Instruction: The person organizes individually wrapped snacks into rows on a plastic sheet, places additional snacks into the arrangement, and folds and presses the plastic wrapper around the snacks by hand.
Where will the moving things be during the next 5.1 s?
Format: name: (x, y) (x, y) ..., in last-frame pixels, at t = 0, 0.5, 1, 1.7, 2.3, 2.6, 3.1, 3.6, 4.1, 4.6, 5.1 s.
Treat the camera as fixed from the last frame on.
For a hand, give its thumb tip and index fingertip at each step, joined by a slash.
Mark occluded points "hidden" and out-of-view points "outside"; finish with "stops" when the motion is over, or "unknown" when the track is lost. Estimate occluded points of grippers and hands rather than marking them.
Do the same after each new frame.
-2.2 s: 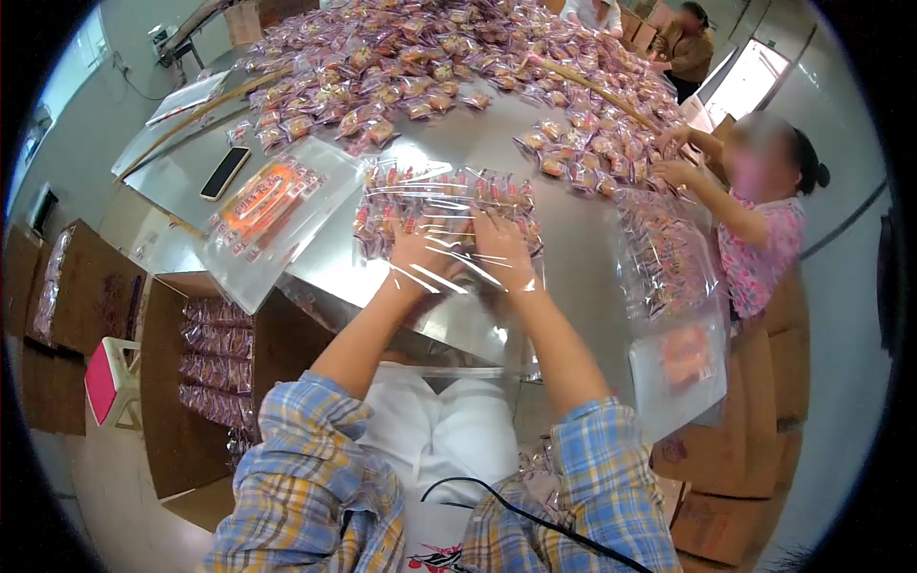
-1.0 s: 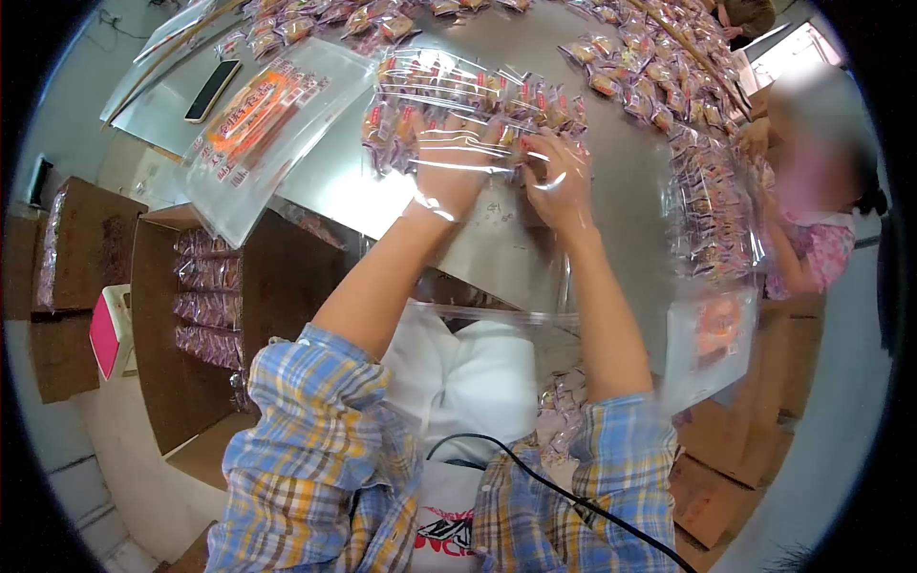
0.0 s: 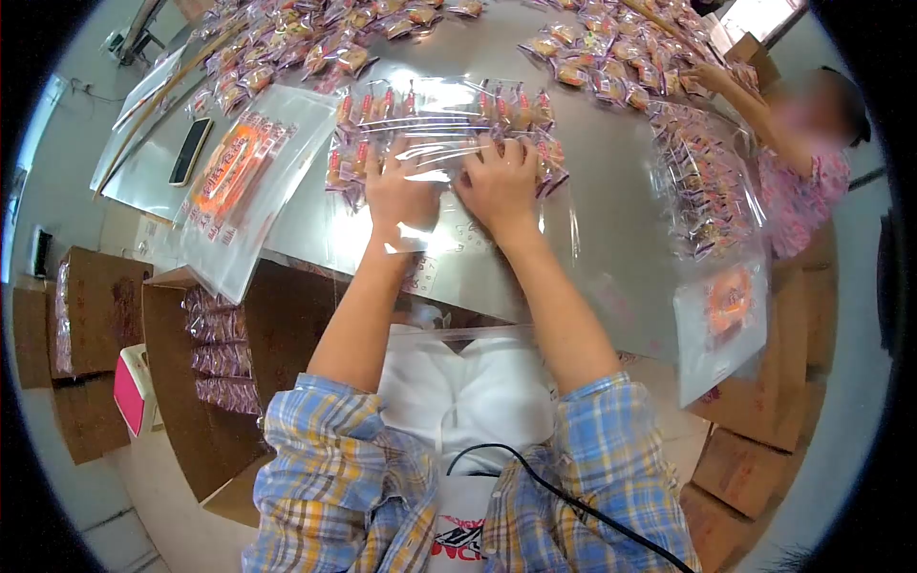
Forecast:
clear plastic bag with rows of wrapped snacks: (446, 148) (445, 148) (448, 138) (448, 136) (442, 132) (445, 130) (461, 174) (502, 245) (503, 258) (495, 246) (503, 238)
left hand: (435, 184)/(435, 140) (415, 181)/(401, 134) (426, 166)/(421, 124) (496, 149)/(505, 119) (492, 134)/(500, 111) (490, 141)/(491, 118) (505, 208)/(505, 169) (539, 285)/(561, 253) (522, 323)/(538, 280) (400, 303)/(411, 248) (413, 263)/(416, 234)
right hand: (464, 171)/(466, 148) (487, 219)/(495, 173) (505, 168)/(507, 137) (516, 150)/(514, 126) (521, 138)/(517, 113) (521, 168)/(520, 140) (586, 262)/(583, 253) (602, 359)/(606, 345) (508, 394)/(516, 367) (466, 300)/(447, 262) (454, 273)/(455, 247)

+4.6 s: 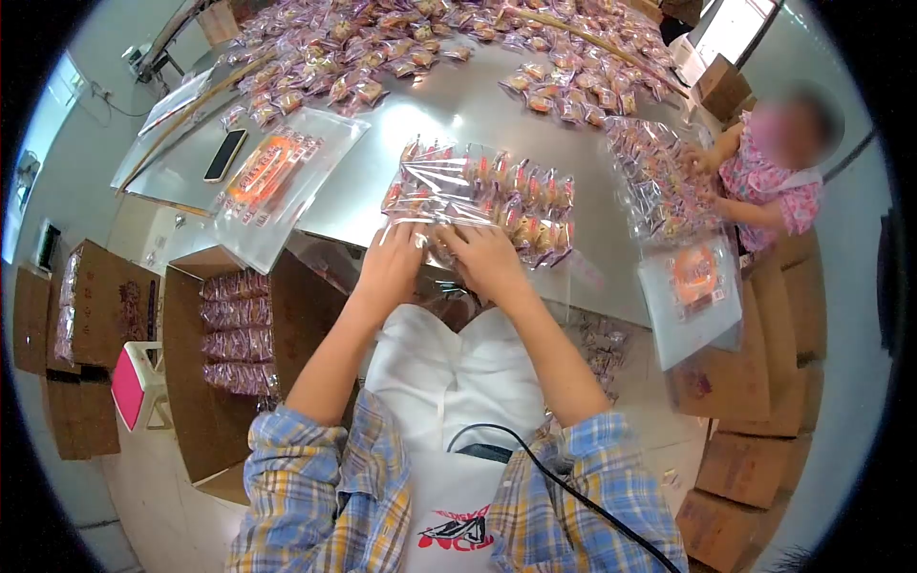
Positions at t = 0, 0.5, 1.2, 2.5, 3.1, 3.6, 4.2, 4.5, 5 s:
clear plastic bag with rows of wrapped snacks: (480, 215) (485, 210) (487, 208) (489, 194) stops
left hand: (409, 260)/(419, 212) (419, 231)/(422, 208) (427, 222)/(425, 212) (459, 243)/(461, 210) (458, 203)/(458, 176) (454, 204)/(458, 177) (460, 202)/(470, 175) (476, 203)/(473, 175) (480, 210)/(483, 181)
right hand: (459, 263)/(444, 231) (450, 239)/(451, 219) (436, 234)/(442, 205) (467, 217)/(464, 191) (470, 217)/(467, 186) (476, 212)/(478, 179) (490, 202)/(491, 181) (510, 218)/(522, 181) (513, 216)/(512, 195)

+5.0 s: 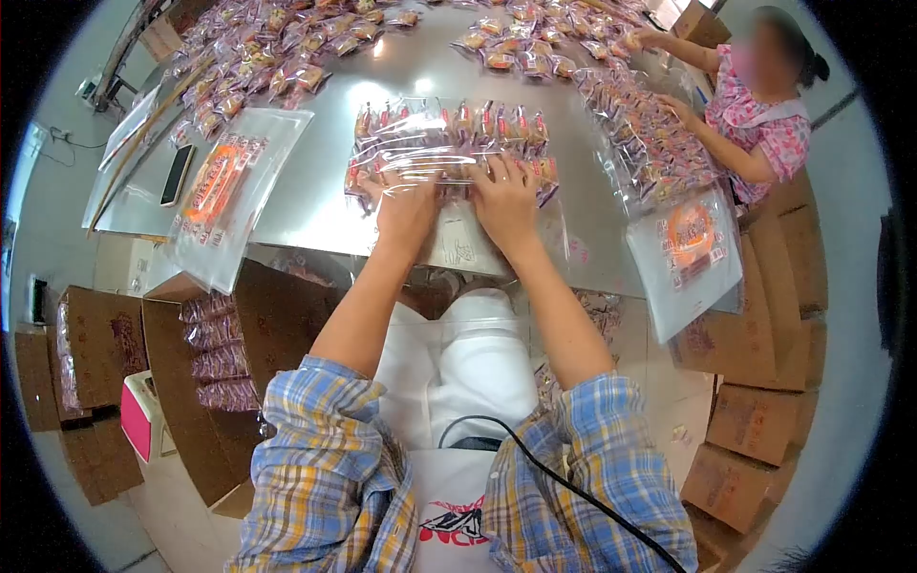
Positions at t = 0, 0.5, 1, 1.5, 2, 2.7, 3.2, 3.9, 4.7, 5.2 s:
clear plastic bag with rows of wrapped snacks: (451, 166) (450, 166) (445, 164) (442, 161) (439, 162) (428, 173) (423, 176) (428, 174) (428, 170) (427, 165)
left hand: (438, 190)/(436, 158) (417, 215)/(410, 167) (362, 228)/(340, 206) (366, 255)/(367, 246) (356, 260)/(355, 243) (341, 274)/(342, 259) (333, 280)/(330, 261) (398, 212)/(394, 171) (388, 206)/(372, 170) (391, 200)/(384, 166)
right hand: (477, 192)/(473, 169) (411, 198)/(405, 158) (385, 186)/(374, 156) (369, 215)/(365, 167) (370, 202)/(366, 159) (394, 208)/(382, 163) (394, 192)/(388, 167) (414, 204)/(409, 167) (414, 199)/(419, 160) (429, 198)/(435, 156)

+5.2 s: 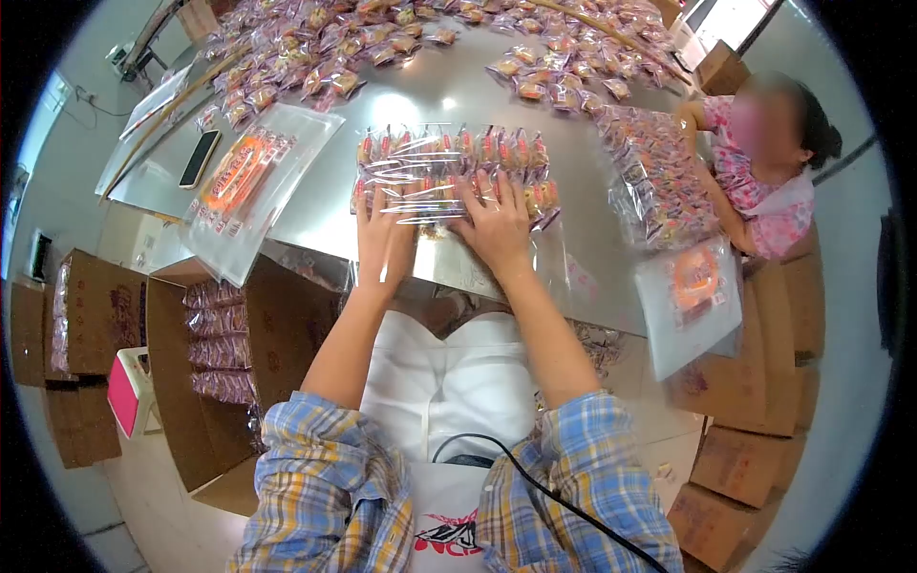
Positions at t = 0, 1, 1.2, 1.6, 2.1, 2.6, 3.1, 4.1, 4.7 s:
clear plastic bag with rows of wrapped snacks: (454, 188) (442, 192) (441, 192) (437, 189) (435, 190) (436, 191) (438, 193) (445, 180) (445, 180)
left hand: (415, 217)/(412, 183) (395, 231)/(383, 187) (382, 228)/(375, 187) (393, 245)/(388, 208) (366, 292)/(334, 259) (328, 284)/(325, 266) (436, 264)/(436, 226) (431, 225)/(425, 186) (460, 272)/(450, 235)
right hand: (452, 220)/(462, 179) (468, 229)/(472, 180) (453, 227)/(469, 187) (448, 218)/(466, 185) (364, 239)/(364, 193) (355, 227)/(363, 183) (452, 231)/(465, 188) (461, 272)/(454, 252) (527, 101)/(565, 69)

